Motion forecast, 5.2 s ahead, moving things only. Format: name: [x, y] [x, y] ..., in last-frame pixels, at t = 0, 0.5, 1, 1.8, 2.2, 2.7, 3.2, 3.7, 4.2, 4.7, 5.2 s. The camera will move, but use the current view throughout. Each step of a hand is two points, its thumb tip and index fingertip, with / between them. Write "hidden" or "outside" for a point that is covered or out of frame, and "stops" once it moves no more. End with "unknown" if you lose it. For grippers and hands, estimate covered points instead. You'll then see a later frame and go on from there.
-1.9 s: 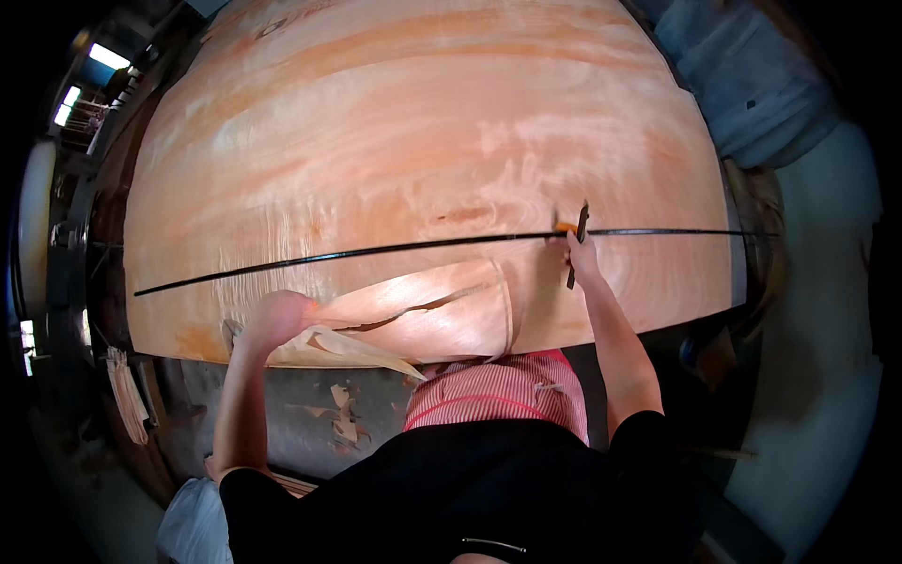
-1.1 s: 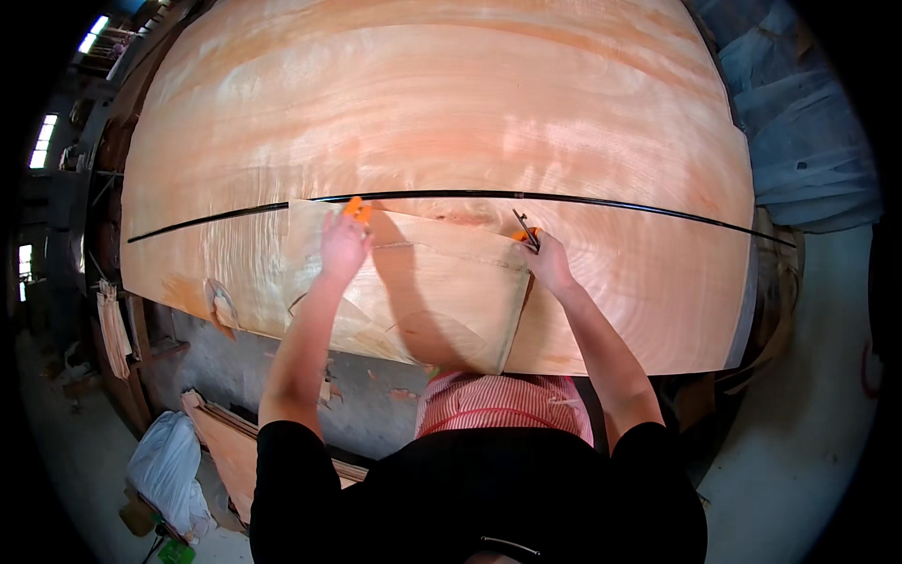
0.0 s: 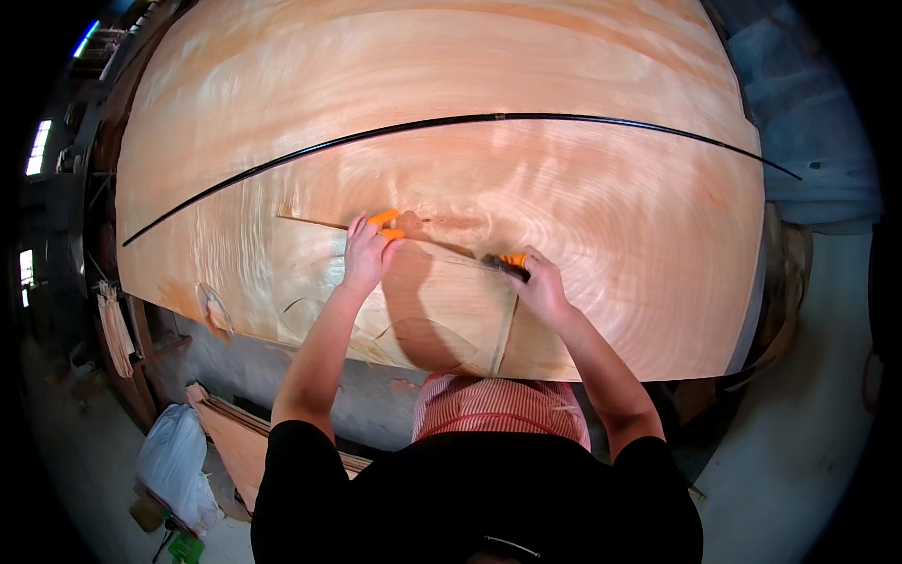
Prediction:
black utility knife: [507, 266] [508, 199] [436, 224] [514, 211] [447, 211] [505, 232] [506, 236] [516, 214] [496, 216] [485, 217] [486, 220]
veneer offcut sheet with cutouts: [392, 296] [397, 283] [393, 282] [393, 282] [393, 282] [393, 282] [393, 282] [393, 282] [386, 276] [391, 285] [400, 286]
left hand: [399, 242]/[396, 234] [406, 223]/[394, 203] [404, 224]/[394, 203] unknown
right hand: [511, 273]/[512, 263] [518, 221]/[525, 207] [449, 241]/[455, 243] [534, 214]/[536, 215] [461, 214]/[462, 214] [525, 253]/[522, 248] [527, 263]/[524, 255] [507, 236]/[514, 231] [488, 236]/[486, 234] [474, 228]/[469, 219] [471, 228]/[464, 223]

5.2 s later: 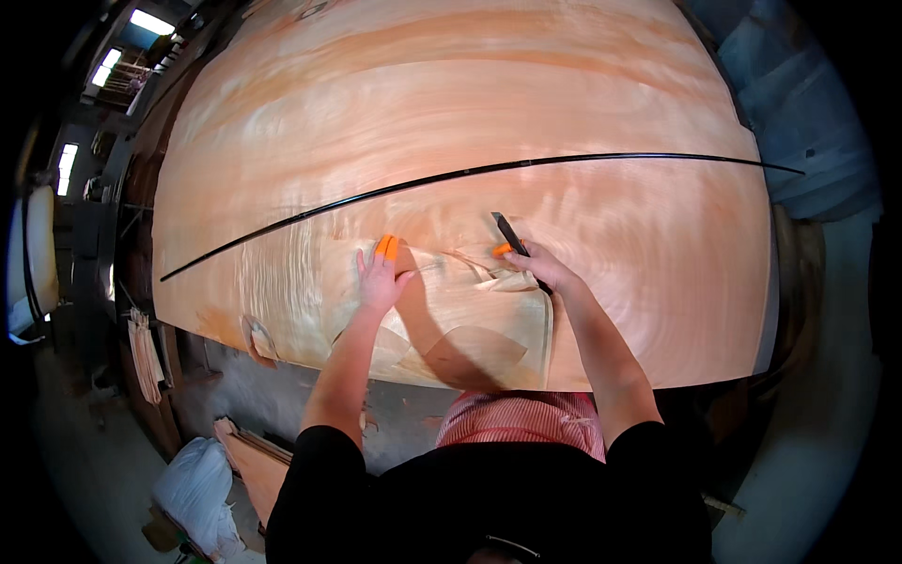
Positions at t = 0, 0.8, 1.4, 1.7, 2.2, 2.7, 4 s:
black utility knife: [519, 250] [519, 250] [522, 253] [537, 282] [547, 286] [549, 289] [530, 273]
veneer offcut sheet with cutouts: [444, 313] [347, 133] [363, 138] stops
small leaf-shaped veneer patch: hidden [463, 219] [469, 222] [451, 225] [513, 281] [516, 286] [483, 267]
left hand: [409, 272]/[392, 242] [311, 169]/[290, 158] [454, 232]/[460, 210] [453, 241]/[457, 231] [483, 266]/[480, 251] [479, 255]/[475, 251] [473, 267]/[475, 261]
right hand: [506, 257]/[500, 253] [509, 251]/[502, 252] [512, 254]/[508, 255] [524, 282]/[521, 282] [529, 286]/[529, 293] [534, 292]/[538, 298] [513, 266]/[513, 279]

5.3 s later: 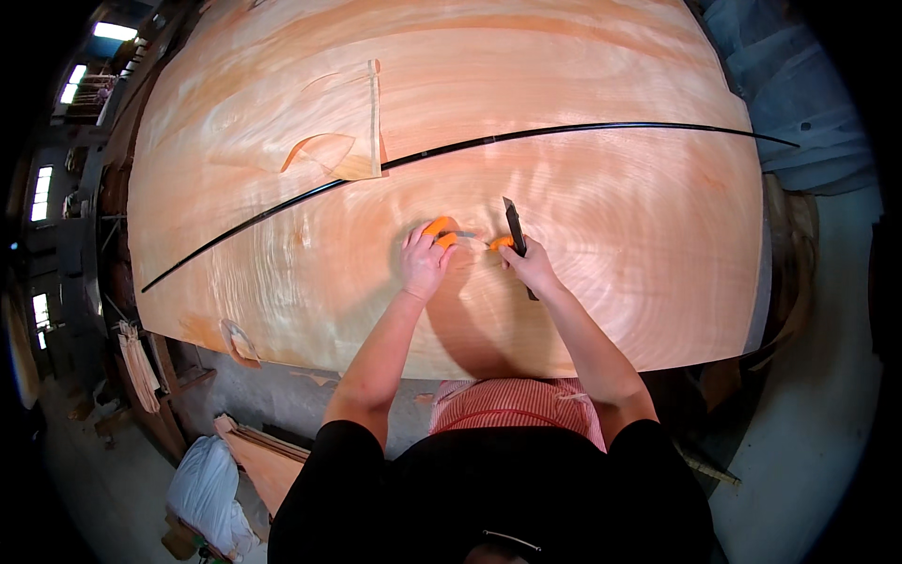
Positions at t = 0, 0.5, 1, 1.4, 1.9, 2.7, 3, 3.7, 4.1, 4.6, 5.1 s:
black utility knife: [520, 245] [502, 235] [486, 229] [473, 210] [468, 212] [464, 214] [463, 215] [598, 351] [597, 330] [514, 262] [486, 228]
small leaf-shaped veneer patch: [475, 241] [471, 258] [459, 252] [446, 235] [445, 236] [448, 238] [447, 239] [453, 237] [451, 234] [456, 236] [447, 238]
left hand: [453, 250]/[450, 240] [453, 266]/[451, 261] [441, 252]/[442, 253] [429, 260]/[404, 238] [441, 269]/[416, 240] [445, 272]/[430, 242] [444, 272]/[430, 242] [440, 270]/[429, 244] [437, 245]/[425, 232] [434, 246]/[429, 241] [428, 247]/[426, 242]
right hand: [499, 249]/[502, 249] [491, 254]/[491, 244] [482, 248]/[488, 251] [475, 228]/[481, 231] [471, 231]/[483, 231] [470, 233]/[479, 231] [469, 233]/[479, 231] [596, 360]/[600, 361] [596, 341]/[592, 340] [496, 261]/[498, 273] [464, 231]/[469, 238]

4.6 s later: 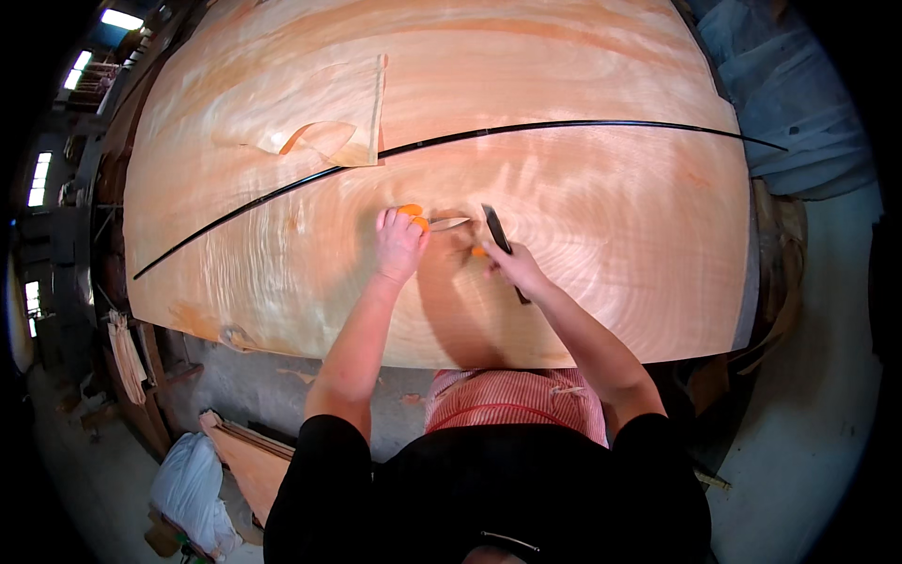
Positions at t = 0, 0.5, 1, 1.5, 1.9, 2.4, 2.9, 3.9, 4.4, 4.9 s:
black utility knife: [503, 250] [476, 218] [468, 203] [491, 208] [478, 254] [456, 200] [451, 203] [602, 391] [610, 414] [623, 396]
small leaf-shaped veneer patch: [447, 223] [438, 225] [435, 224] [447, 230] [439, 241] [436, 224] [435, 226] [442, 223] stops
left hand: [425, 232]/[421, 228] [420, 235]/[418, 228] [422, 250]/[401, 226] [447, 227]/[447, 218] [436, 240]/[444, 229] [427, 255]/[406, 229] unknown
right hand: [485, 248]/[487, 260] [455, 220]/[460, 227] [460, 221]/[467, 226] [473, 211]/[470, 222] [464, 252]/[458, 257] [457, 221]/[466, 222] [455, 222]/[465, 224] [599, 403]/[592, 401] [599, 429]/[596, 429] [605, 407]/[608, 404]

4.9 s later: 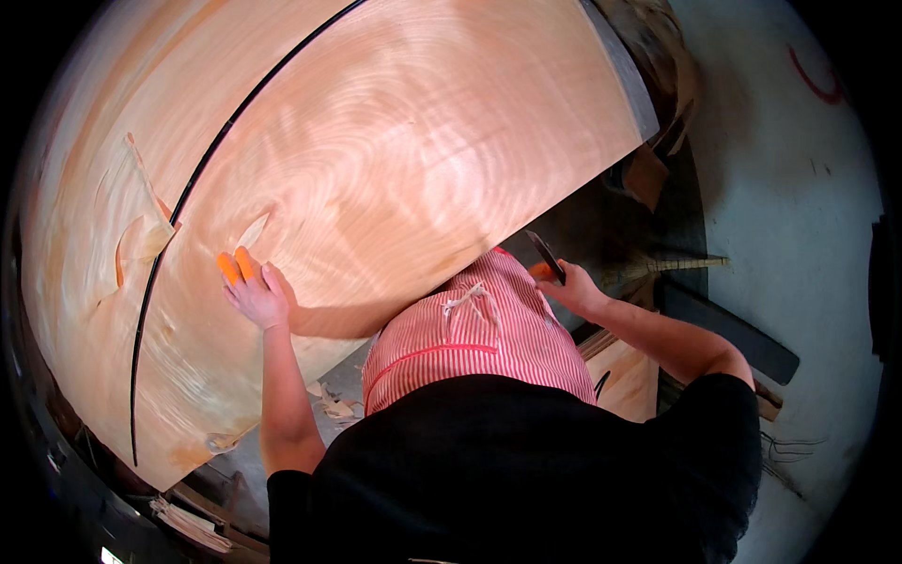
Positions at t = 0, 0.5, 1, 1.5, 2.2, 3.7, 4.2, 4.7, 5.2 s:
black utility knife: [547, 258] [458, 256] [367, 188] [250, 224] [238, 232] [383, 191] [461, 217] [473, 301] [431, 342]
white tape strip: hidden [464, 283] [355, 219] [244, 252] [252, 244] [273, 215] stops
left hand: [265, 265]/[239, 250] [267, 266]/[242, 250] [274, 263]/[247, 250] [278, 263]/[247, 255] [275, 264]/[246, 249] [325, 244]/[288, 214] [236, 250]/[198, 247] [264, 266]/[233, 248] [329, 416]/[306, 415]
right hand: [535, 281]/[537, 274] [482, 269]/[477, 261] [382, 205]/[373, 196] [264, 246]/[268, 235] [259, 229]/[259, 216] [363, 195]/[361, 201] [446, 230]/[437, 231] [458, 301]/[451, 301] [424, 350]/[421, 348]

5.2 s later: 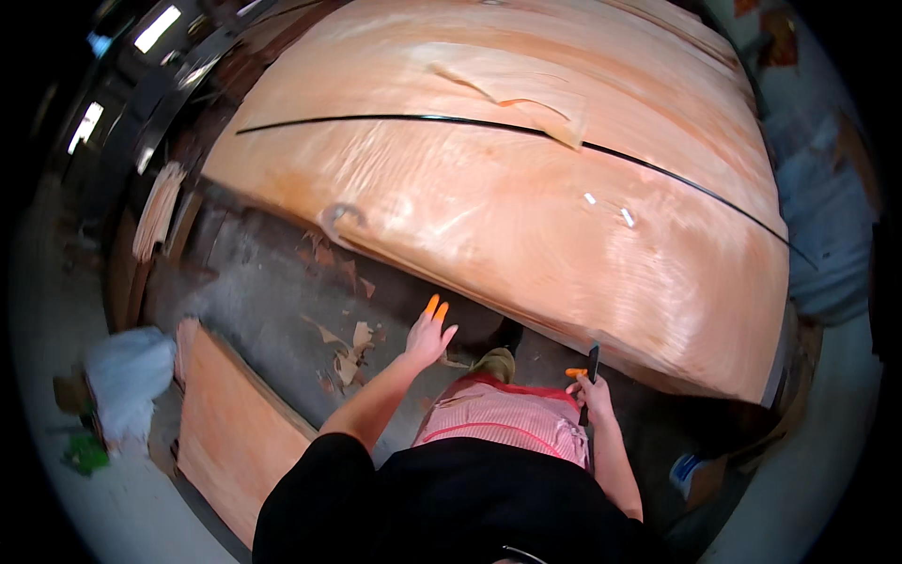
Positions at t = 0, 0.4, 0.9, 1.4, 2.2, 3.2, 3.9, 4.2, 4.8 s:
black utility knife: [591, 375] [529, 352] [382, 274] [301, 253] [229, 200] [216, 130] [225, 131] [214, 133] [222, 137]
long black rod: [578, 142] [578, 142] [578, 142] [578, 142] [578, 142] [578, 142] [251, 98] [261, 103] [289, 49]
veneer offcut sheet with cutouts: [519, 99] [519, 99] [519, 99] [519, 99] [519, 99] [519, 99] [519, 99] [519, 99] [276, 11]
curled veneer scrap: [344, 223] [344, 223] [344, 223] [275, 234] [204, 204] [197, 136] hidden hidden hidden
left hand: [455, 328]/[443, 305] [372, 405]/[362, 398] [292, 391]/[293, 390] [281, 373]/[286, 376] [202, 305]/[206, 310] [205, 147]/[205, 149] [231, 124]/[231, 131] [228, 130]/[230, 132] [257, 84]/[256, 88]
right hand: [581, 374]/[575, 374] [517, 359]/[514, 358] [374, 278]/[374, 276] [302, 256]/[302, 253] [227, 202]/[231, 199] [214, 134]/[217, 125] [222, 133]/[227, 129] [212, 135]/[216, 130] [222, 135]/[226, 134]

